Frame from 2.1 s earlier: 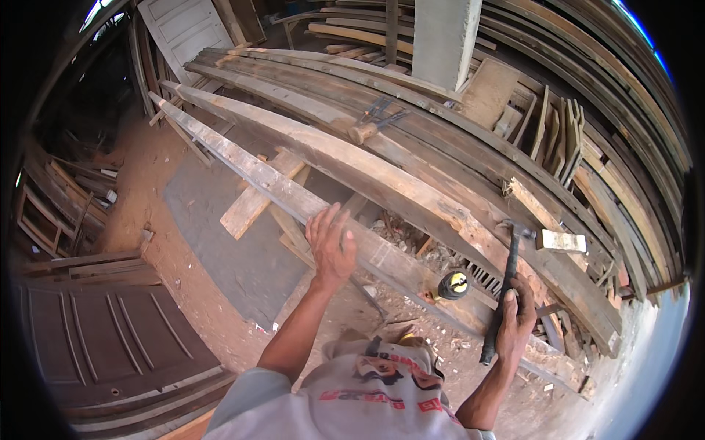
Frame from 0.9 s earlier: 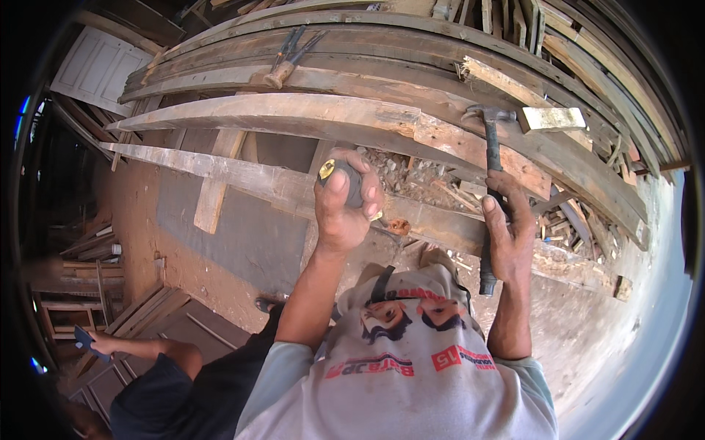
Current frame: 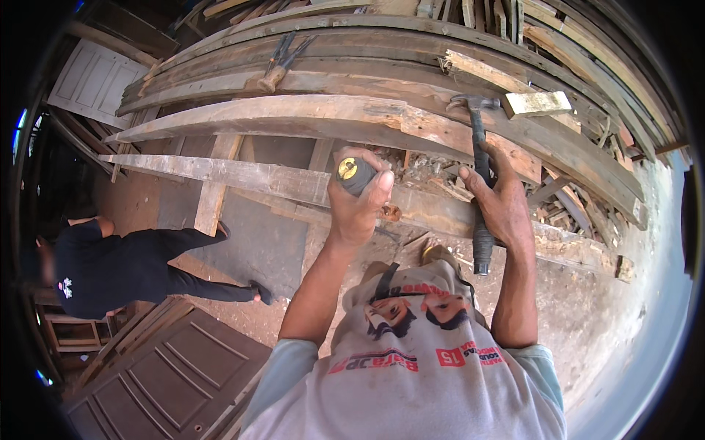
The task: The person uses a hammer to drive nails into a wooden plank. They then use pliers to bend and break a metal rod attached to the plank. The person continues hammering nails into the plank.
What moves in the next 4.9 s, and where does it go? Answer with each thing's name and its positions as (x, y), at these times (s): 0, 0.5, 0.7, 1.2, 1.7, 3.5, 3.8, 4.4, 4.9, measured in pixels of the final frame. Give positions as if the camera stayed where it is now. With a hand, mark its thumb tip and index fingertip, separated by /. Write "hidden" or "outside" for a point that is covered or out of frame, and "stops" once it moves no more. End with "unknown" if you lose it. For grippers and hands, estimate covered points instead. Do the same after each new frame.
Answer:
claw hammer with black wrapped handle: (481, 167) (500, 156) (470, 150) (522, 107) (463, 75) (478, 173) stops
yellow and black handled screwdriver: (356, 176) (366, 182) (367, 179) (365, 173) (365, 169) (357, 193) (352, 188) (364, 210) (341, 194)
left hand: (385, 174)/(375, 165) (396, 194)/(387, 183) (396, 190)/(388, 179) (395, 187)/(385, 179) (393, 183)/(385, 178) (343, 159)/(352, 159) (331, 153)/(341, 154) (388, 195)/(388, 178) (298, 169)/(326, 161)
right hand: (465, 170)/(484, 149) (490, 201)/(498, 151) (467, 237)/(484, 172) (473, 223)/(488, 163) (452, 183)/(468, 146) (471, 187)/(478, 194) (468, 193)/(477, 195) stops

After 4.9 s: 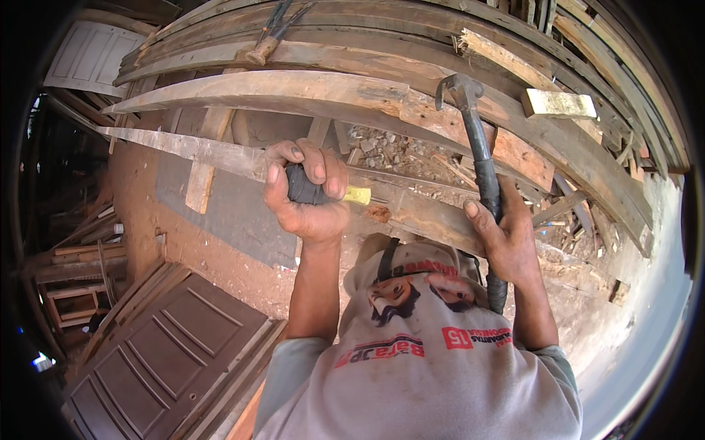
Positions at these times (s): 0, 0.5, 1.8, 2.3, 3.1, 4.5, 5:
claw hammer with black wrapped handle: (485, 174) (480, 179) (476, 187) (476, 186) (486, 188) (441, 208) (440, 195)
yellow and black handled screwdriver: (325, 190) (345, 228) (351, 213) (353, 195) (371, 169) (356, 180) (353, 171)
left hand: (271, 171)/(304, 160) (356, 238)/(359, 217) (307, 199)/(333, 195) (315, 164)/(340, 172) (406, 183)/(390, 165) (387, 169)/(369, 162) (390, 176)/(376, 172)
right hand: (465, 205)/(482, 200) (461, 211)/(479, 192) (456, 217)/(478, 192) (458, 216)/(478, 193) (469, 229)/(485, 200) (473, 248)/(488, 219) (470, 245)/(497, 204)

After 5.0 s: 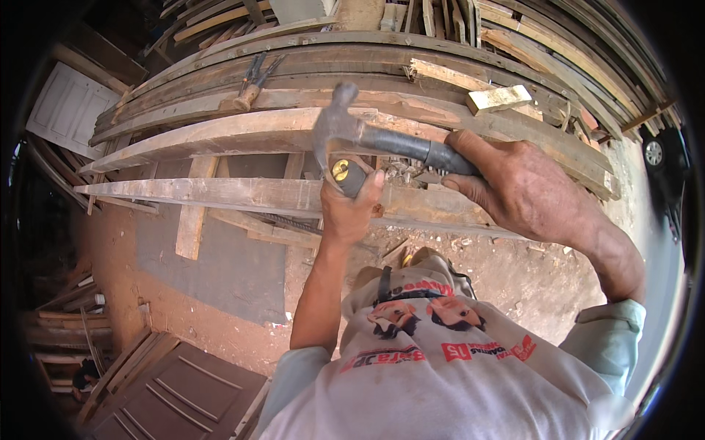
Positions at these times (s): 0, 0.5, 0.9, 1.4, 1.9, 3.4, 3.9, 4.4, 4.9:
claw hammer with black wrapped handle: (427, 152) (444, 121) (438, 153) (494, 97) (519, 126) (521, 184) (669, 303) (657, 357) (480, 248)
yellow and black handled screwdriver: (348, 177) (356, 176) (364, 181) (376, 173) (374, 178) (380, 207) (404, 193) (405, 190) (414, 192)
left hand: (379, 176)/(367, 175) (388, 178)/(378, 177) (397, 183)/(383, 184) (403, 181)/(387, 176) (402, 188)/(389, 182) (411, 214)/(397, 203) (423, 204)/(413, 196) (424, 199)/(414, 191) (428, 199)/(418, 193)
right hand: (459, 179)/(468, 149) (474, 165)/(485, 144) (470, 185)/(485, 164) (503, 161)/(515, 140) (498, 172)/(511, 167) (487, 221)/(495, 208) (602, 274)/(603, 239) (603, 310)/(606, 275) (515, 264)/(524, 254)

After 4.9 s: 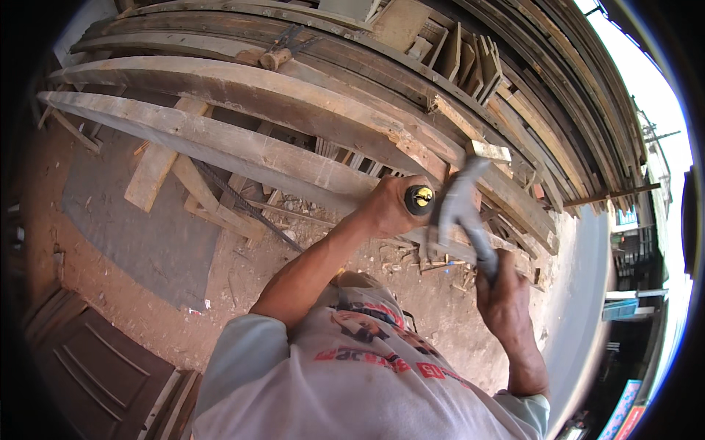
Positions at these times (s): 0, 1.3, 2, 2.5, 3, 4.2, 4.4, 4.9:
claw hammer with black wrapped handle: (483, 251) (503, 221) (495, 217) (497, 215) (495, 213) (390, 264) (368, 289) (406, 260)
yellow and black handled screwdriver: (419, 200) (410, 195) (400, 202) (348, 180) (295, 160) (268, 151) stops
left hand: (430, 209)/(422, 202) (431, 217)/(427, 189) (422, 197)/(416, 200) (398, 181)/(405, 183) (269, 118)/(278, 122) (282, 153)/(274, 143) stops
right hand: (511, 263)/(515, 257) (491, 222)/(488, 224) (488, 213)/(480, 221) (488, 212)/(479, 220) (485, 214)/(480, 217) (373, 287)/(394, 272) (367, 291)/(386, 276) (391, 279)/(407, 272)

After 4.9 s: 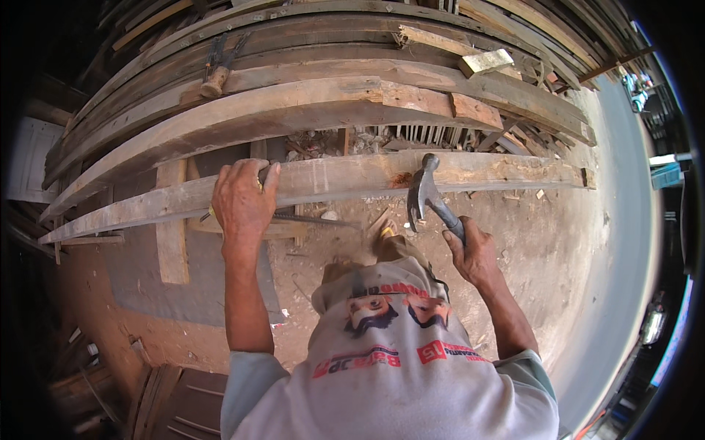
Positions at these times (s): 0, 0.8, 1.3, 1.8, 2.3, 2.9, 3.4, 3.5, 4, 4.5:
claw hammer with black wrapped handle: (449, 218) (430, 243) (433, 232) (429, 247) (447, 229) (473, 118) (387, 69) (375, 65) (380, 70) (380, 70)
yellow and black handled screwdriver: (261, 177) (260, 177) (258, 178) (260, 179) (257, 179) (255, 182) (262, 199) (261, 202) (165, 130) (195, 75)
left hand: (273, 169)/(260, 164) (272, 167)/(260, 165) (269, 166)/(257, 166) (271, 167)/(259, 166) (268, 169)/(257, 167) (265, 167)/(254, 168) (274, 190)/(268, 168) (273, 193)/(268, 170) (185, 127)/(180, 102) (202, 72)/(199, 60)
right hand: (440, 244)/(454, 229) (430, 255)/(446, 237) (429, 250)/(445, 235) (429, 259)/(445, 241) (447, 245)/(460, 229) (483, 130)/(483, 114) (382, 57)/(385, 53) (375, 72)/(380, 69) (391, 124)/(404, 107) (449, 127)/(445, 129)

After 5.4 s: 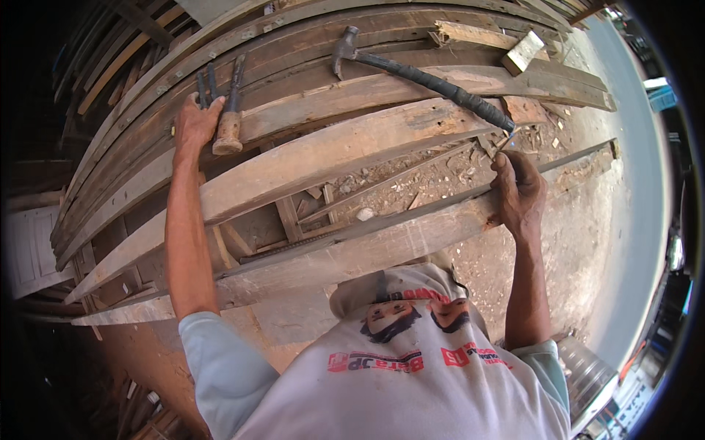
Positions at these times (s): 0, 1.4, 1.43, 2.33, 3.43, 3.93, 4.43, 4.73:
long black pincer pliers: (207, 90) (527, 229) (524, 228) (533, 216) (517, 246) (498, 247) (520, 253) (511, 256)
left hand: (220, 99)/(200, 98) (547, 211)/(521, 211) (547, 209)/(520, 209) (536, 190)/(521, 152) (516, 193)/(492, 184) (489, 204)/(477, 202) (514, 196)/(492, 188) (496, 200)/(495, 198)
right hand: (499, 156)/(498, 157) (583, 192)/(575, 180) (581, 191)/(573, 180) (589, 195)/(541, 147) (538, 273)/(500, 260) (449, 273)/(415, 256) (502, 280)/(474, 268) (450, 287)/(450, 283)

